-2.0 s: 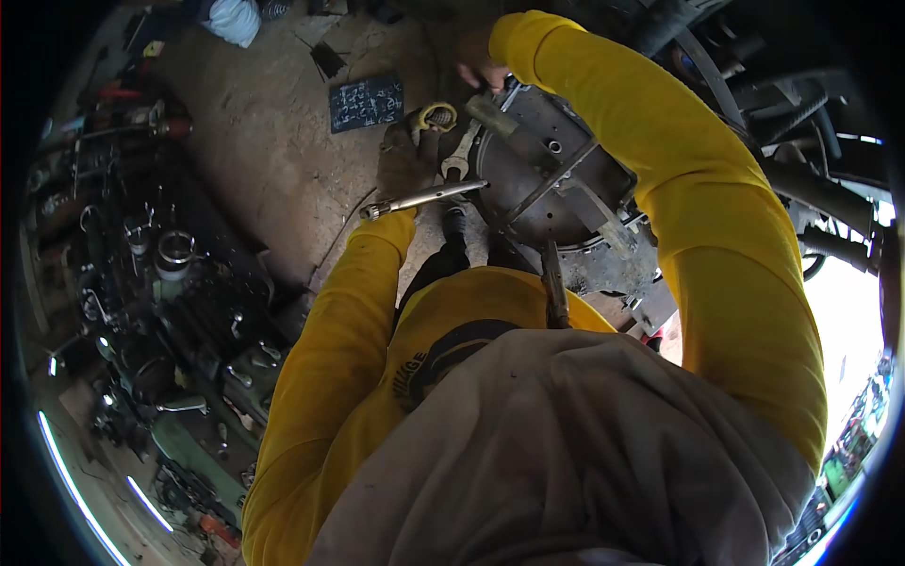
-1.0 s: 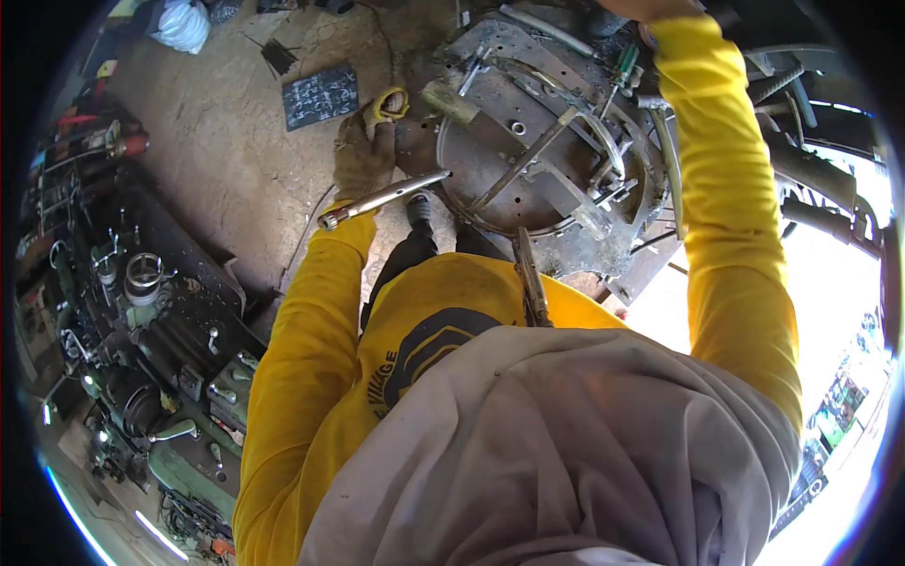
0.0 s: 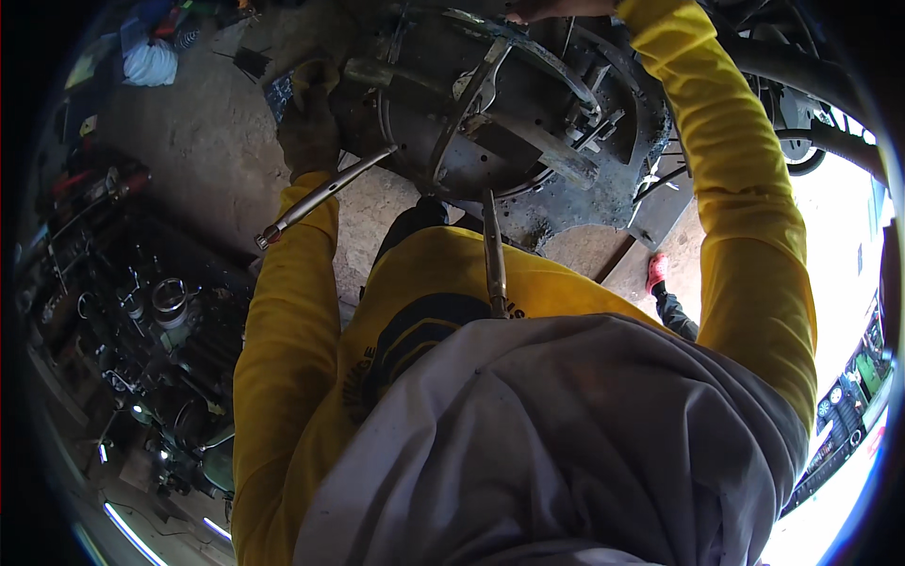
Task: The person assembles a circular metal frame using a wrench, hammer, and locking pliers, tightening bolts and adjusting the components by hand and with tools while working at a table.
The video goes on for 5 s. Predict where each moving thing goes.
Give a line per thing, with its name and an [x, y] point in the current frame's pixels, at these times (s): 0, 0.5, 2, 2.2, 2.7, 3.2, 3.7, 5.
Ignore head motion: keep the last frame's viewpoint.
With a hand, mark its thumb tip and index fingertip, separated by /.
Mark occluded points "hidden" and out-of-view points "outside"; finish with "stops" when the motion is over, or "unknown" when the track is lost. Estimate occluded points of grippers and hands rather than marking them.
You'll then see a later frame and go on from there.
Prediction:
silver open-end wrench: [491, 59] [535, 98] [552, 73] [539, 60] [483, 51] [541, 100] [509, 54] [508, 54]
right hand: [513, 8]/outside [594, 81]/[600, 79] [596, 56]/[610, 57] [571, 33]/[600, 9] [480, 9]/outside [608, 88]/[598, 75] [538, 23]/outside [529, 16]/outside

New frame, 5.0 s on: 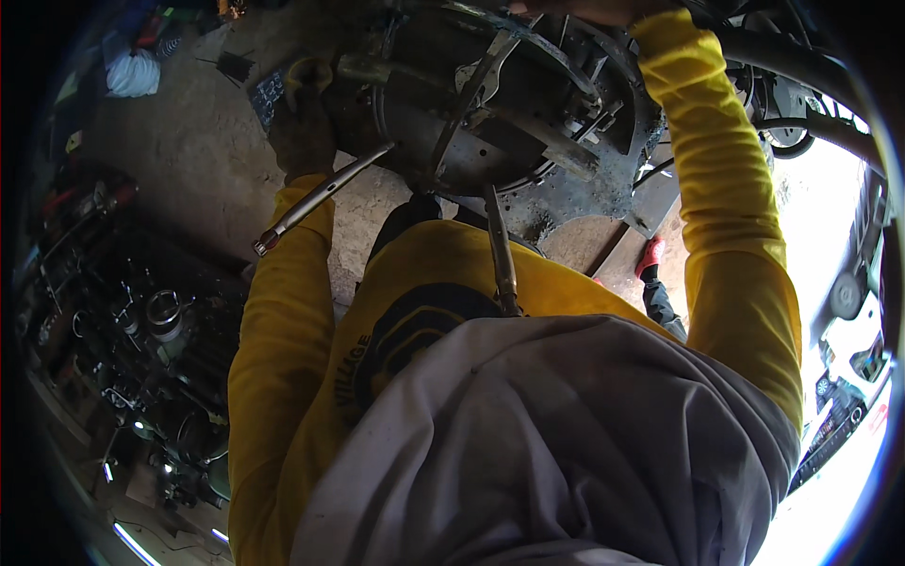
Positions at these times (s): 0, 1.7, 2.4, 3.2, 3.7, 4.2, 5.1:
silver open-end wrench: [502, 47] [518, 59] [525, 50] [467, 45] [530, 75] [528, 47] [535, 92]
right hand: [524, 8]/outside [555, 21]/[567, 11] [556, 16]/[586, 3] outside [579, 62]/[589, 56] [568, 14]/outside [597, 84]/[592, 79]

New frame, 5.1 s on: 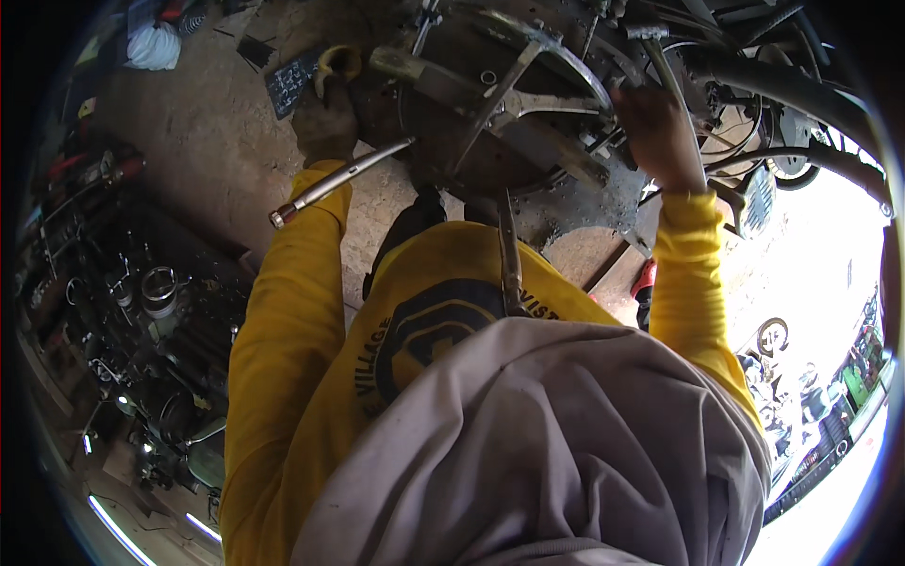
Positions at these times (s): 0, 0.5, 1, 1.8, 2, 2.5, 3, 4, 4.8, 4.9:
silver open-end wrench: [554, 105] [544, 55] [515, 48] [508, 54] [513, 67] [574, 66] [516, 55] [545, 64] [568, 99] [572, 102]
right hand: [614, 102]/[609, 98] [579, 25]/[613, 19] outside outside [547, 19]/[574, 14] [618, 56]/[639, 63] [537, 17]/outside [580, 35]/[612, 21] [615, 80]/[617, 82] [611, 77]/[617, 84]

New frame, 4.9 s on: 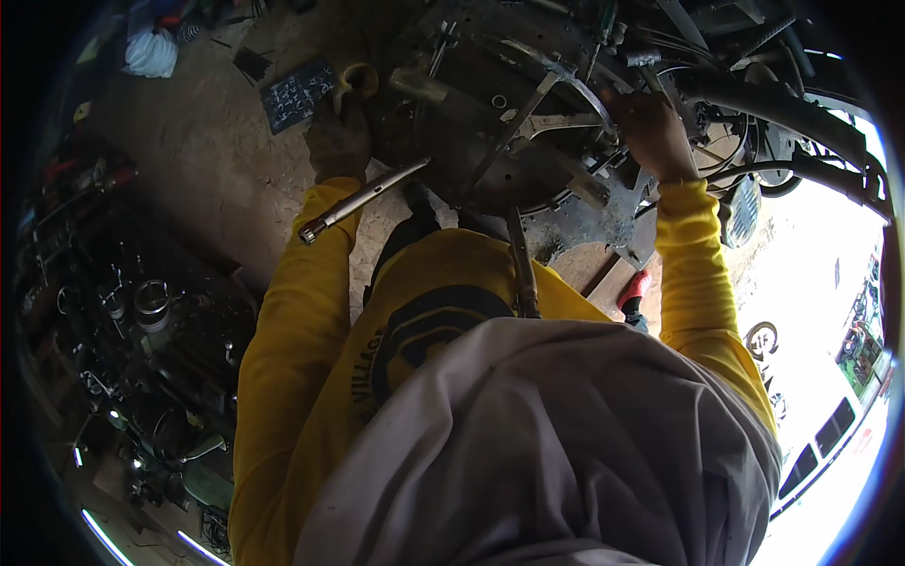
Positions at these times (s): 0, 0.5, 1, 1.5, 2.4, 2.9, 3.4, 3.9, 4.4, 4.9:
silver open-end wrench: [568, 122] [540, 85] [519, 75] [565, 117] [578, 50] [568, 53] [558, 55] stops
hammer with yellowish handle: [652, 78] [652, 78] [652, 78] [652, 78] [652, 78] [669, 118] [666, 115] [692, 112] [626, 280] [486, 291]
yellow tape measure: [358, 81] [352, 81] [353, 79] [354, 81] [353, 73] [340, 79] [335, 81] [349, 75] [378, 69] [392, 75]
left hand: [355, 90]/[335, 96] [350, 90]/[337, 90] [353, 88]/[339, 95] [356, 92]/[335, 98] [355, 97]/[349, 91] [344, 94]/[337, 84] [341, 89]/[321, 84] [347, 93]/[343, 80] [377, 92]/[373, 78] [387, 92]/[390, 77]
right hand: [607, 99]/[612, 105] [565, 52]/[592, 32] [522, 37]/[549, 19] [607, 103]/[611, 106] [633, 76]/[648, 61] [669, 139]/[680, 133] [665, 133]/[677, 126] [687, 131]/[692, 134] [585, 294]/[581, 291] [458, 315]/[464, 321]

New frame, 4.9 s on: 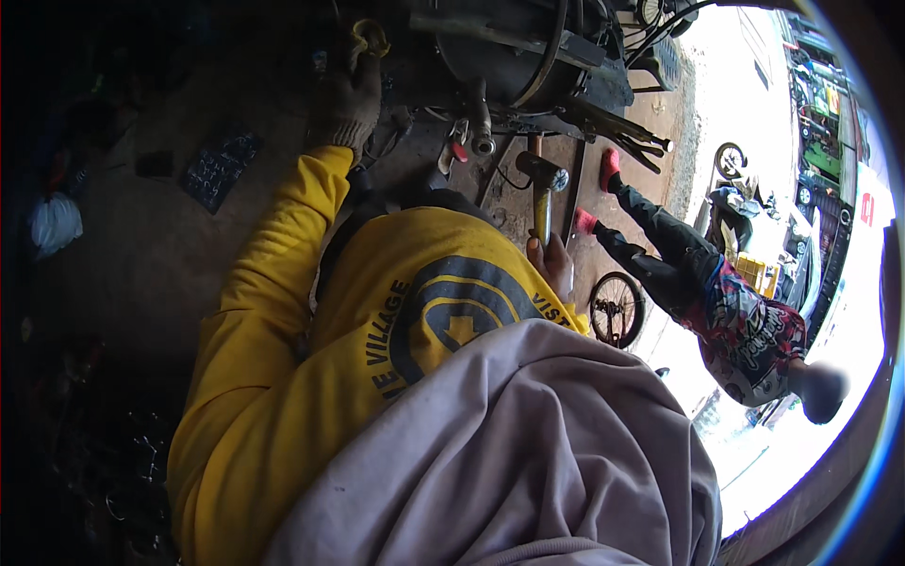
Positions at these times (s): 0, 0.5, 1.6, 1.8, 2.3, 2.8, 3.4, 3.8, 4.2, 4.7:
hammer with yellowish handle: [542, 202] [535, 108] [441, 90] [471, 105] [480, 100] [458, 95] [534, 111] [468, 84] [459, 92] [608, 51]
yellow tape measure: [369, 38] [360, 39] outside outside outside outside outside outside outside outside
left hand: [377, 50]/[360, 46] [384, 61]/[359, 48] outside outside outside outside outside outside outside outside
right hand: [528, 237]/[531, 243] [539, 168]/[534, 168] [399, 135]/[401, 151] [399, 135]/[410, 137] [420, 129]/[415, 142] [409, 129]/[414, 146] [449, 133]/[450, 130] [425, 119]/[431, 139] [419, 124]/[434, 137] [589, 37]/[616, 57]

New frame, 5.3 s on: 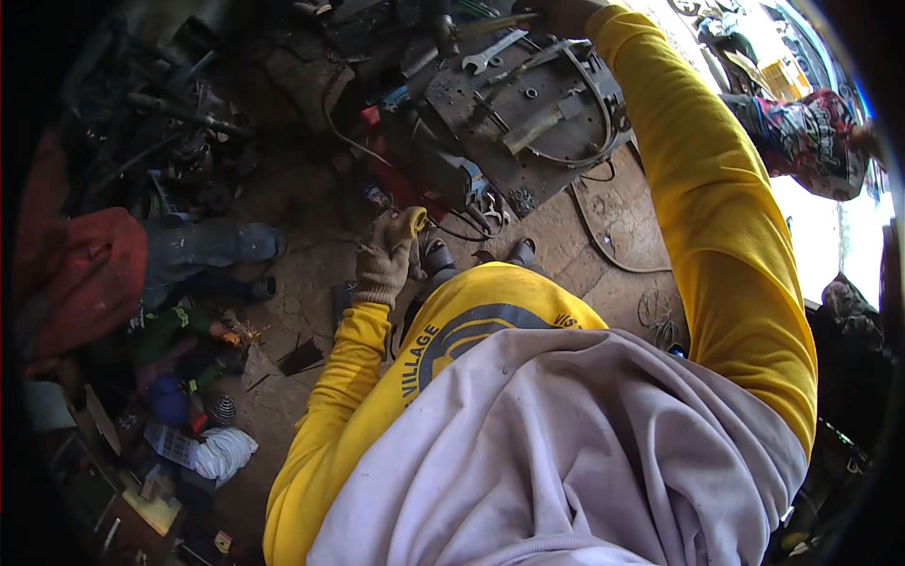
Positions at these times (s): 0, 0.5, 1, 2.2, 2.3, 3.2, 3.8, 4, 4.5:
metal locking pliers: [493, 208] [493, 208] [493, 208] [485, 204] [484, 204] [639, 253] [663, 232] [639, 179] [628, 145]
yellow tape measure: [413, 221] [429, 222] [565, 161] hidden hidden [567, 248] [603, 260] [582, 248] [594, 206]
left hand: [411, 233]/[395, 212] [412, 221]/[413, 203] [549, 152]/[554, 120] [504, 137]/[521, 101] [505, 137]/[521, 101] [554, 239]/[552, 233] [633, 211]/[632, 222] [619, 202]/[619, 190] [606, 175]/[604, 161]
right hand: [527, 25]/[530, 15] outside [584, 277]/[585, 271] [489, 212]/[489, 211] [489, 213]/[489, 212] [625, 252]/[625, 243] [645, 221]/[636, 211] [675, 210]/[654, 193] [661, 208]/[671, 196]

